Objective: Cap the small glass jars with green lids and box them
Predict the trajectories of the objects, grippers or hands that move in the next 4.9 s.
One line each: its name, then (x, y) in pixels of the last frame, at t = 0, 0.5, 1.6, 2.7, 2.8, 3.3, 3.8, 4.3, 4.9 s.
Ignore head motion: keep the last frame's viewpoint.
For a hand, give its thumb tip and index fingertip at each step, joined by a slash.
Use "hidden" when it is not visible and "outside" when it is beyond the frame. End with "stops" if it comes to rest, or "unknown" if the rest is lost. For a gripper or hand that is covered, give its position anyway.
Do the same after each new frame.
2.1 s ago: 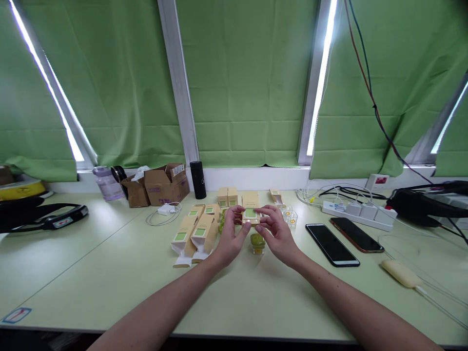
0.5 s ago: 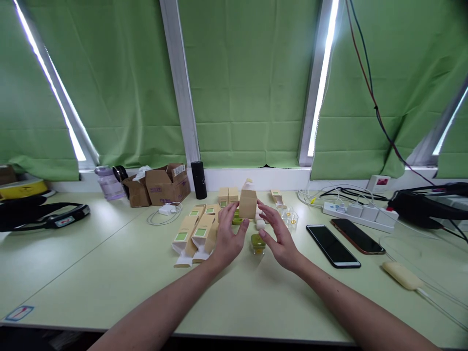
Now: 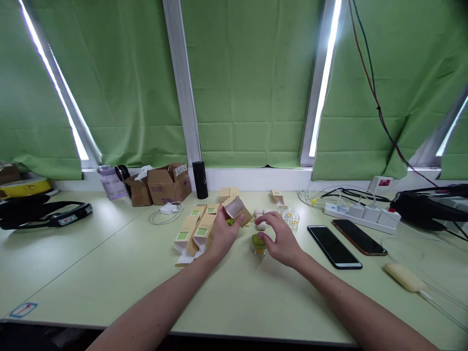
small tan cardboard box: (238, 212) (245, 227) (250, 233) (255, 241) stops
glass jar with green lid: (258, 245) (263, 239) (265, 237) (258, 215) (259, 215) (258, 221) (256, 231) (254, 234) (254, 237)
left hand: (228, 215)/(219, 210) (233, 229)/(226, 215) (228, 220)/(229, 213) (228, 231)/(238, 217) stops
right hand: (245, 234)/(241, 227) (251, 246)/(245, 231) (254, 241)/(250, 233) (248, 221)/(248, 209) (248, 221)/(248, 209) (247, 228)/(246, 217) (246, 237)/(242, 230) (244, 229)/(241, 234) (243, 232)/(239, 238)

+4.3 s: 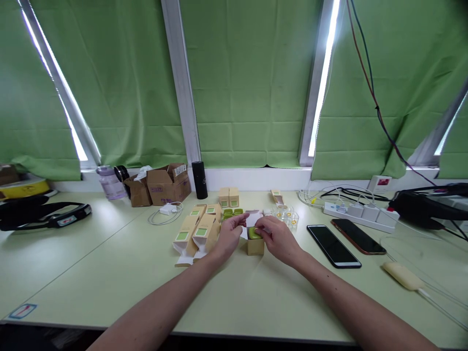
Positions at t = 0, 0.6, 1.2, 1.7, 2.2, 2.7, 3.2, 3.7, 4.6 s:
left hand: (227, 232)/(235, 216) (227, 232)/(234, 216) (228, 230)/(236, 216) (231, 230)/(236, 215) (238, 230)/(235, 217) (236, 232)/(234, 217) (236, 232)/(234, 217) (236, 232)/(232, 216) (236, 232)/(234, 230)
right hand: (243, 229)/(240, 234) (243, 232)/(239, 238) (252, 218)/(248, 221) (248, 221)/(249, 220) (250, 228)/(249, 220) (247, 227)/(248, 221) (242, 229)/(246, 224) stops

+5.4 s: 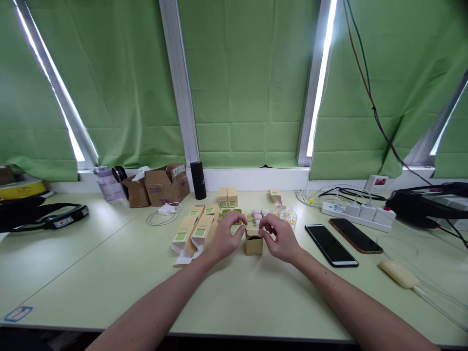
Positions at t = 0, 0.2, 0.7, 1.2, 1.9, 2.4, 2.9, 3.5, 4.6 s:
left hand: (229, 227)/(231, 227) (232, 232)/(233, 233) (230, 237)/(232, 238) (229, 239)/(232, 241) (231, 235)/(229, 243) (225, 229)/(229, 234) (225, 229)/(235, 225) (226, 227)/(227, 236) (235, 238)/(243, 227)
right hand: (246, 233)/(246, 233) (246, 235)/(246, 234) (248, 237)/(246, 237) (248, 238)/(246, 240) (250, 241)/(247, 239) (253, 237)/(247, 229) (247, 244)/(244, 233) (252, 235)/(247, 225) (256, 231)/(253, 225)

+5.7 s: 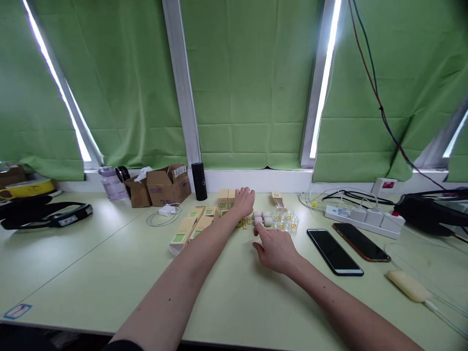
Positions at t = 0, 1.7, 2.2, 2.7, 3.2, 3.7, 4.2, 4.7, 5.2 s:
green square lid: hidden hidden (225, 232) (225, 232) (225, 233) (228, 234) (246, 231) (253, 226) (251, 226)
right hand: (242, 244)/(241, 237) (236, 256)/(235, 247) (235, 258)/(233, 251) (235, 257)/(232, 251) (235, 258)/(231, 252) (236, 255)/(232, 249) (239, 240)/(237, 224) (243, 233)/(239, 218) (240, 233)/(241, 217)

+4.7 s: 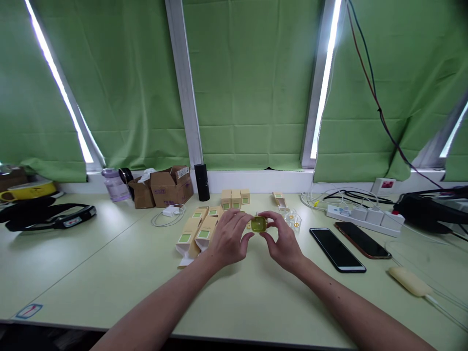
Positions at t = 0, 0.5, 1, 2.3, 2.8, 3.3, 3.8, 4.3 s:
green square lid: (258, 224) (257, 224) (257, 222) (258, 225) (243, 210) (242, 211) (243, 211) (248, 215)
small gold knob: hidden hidden hidden hidden hidden hidden (251, 229) (261, 231)
left hand: (234, 233)/(240, 222) (235, 232)/(241, 221) (236, 227)/(237, 219) (238, 234)/(240, 217) (231, 219)/(226, 206) (230, 220)/(224, 206) (230, 219)/(224, 206) (234, 223)/(229, 210)
right hand: (248, 232)/(244, 217) (246, 232)/(247, 216) (247, 231)/(246, 215) (246, 227)/(242, 221) (245, 231)/(242, 234) (234, 227)/(233, 229) (243, 236)/(236, 238) (248, 221)/(248, 228)

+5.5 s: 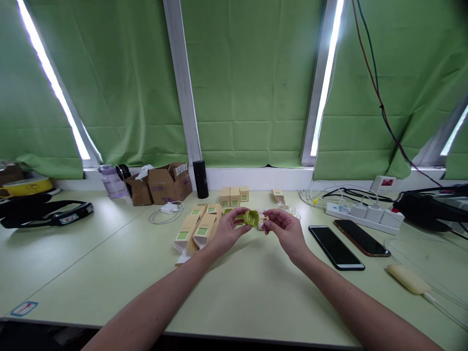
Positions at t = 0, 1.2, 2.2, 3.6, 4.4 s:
green square lid: (252, 218) (255, 226) stops
small gold knob: (263, 225) hidden hidden (251, 225) (251, 224)
left hand: (238, 228)/(234, 213) (243, 237)/(240, 219) (244, 238)/(242, 221) (237, 227)/(236, 229) (236, 227)/(234, 231)
right hand: (247, 221)/(248, 216) (250, 227)/(244, 227) (248, 228)/(243, 231) (248, 233)/(242, 216) (248, 233)/(241, 220)

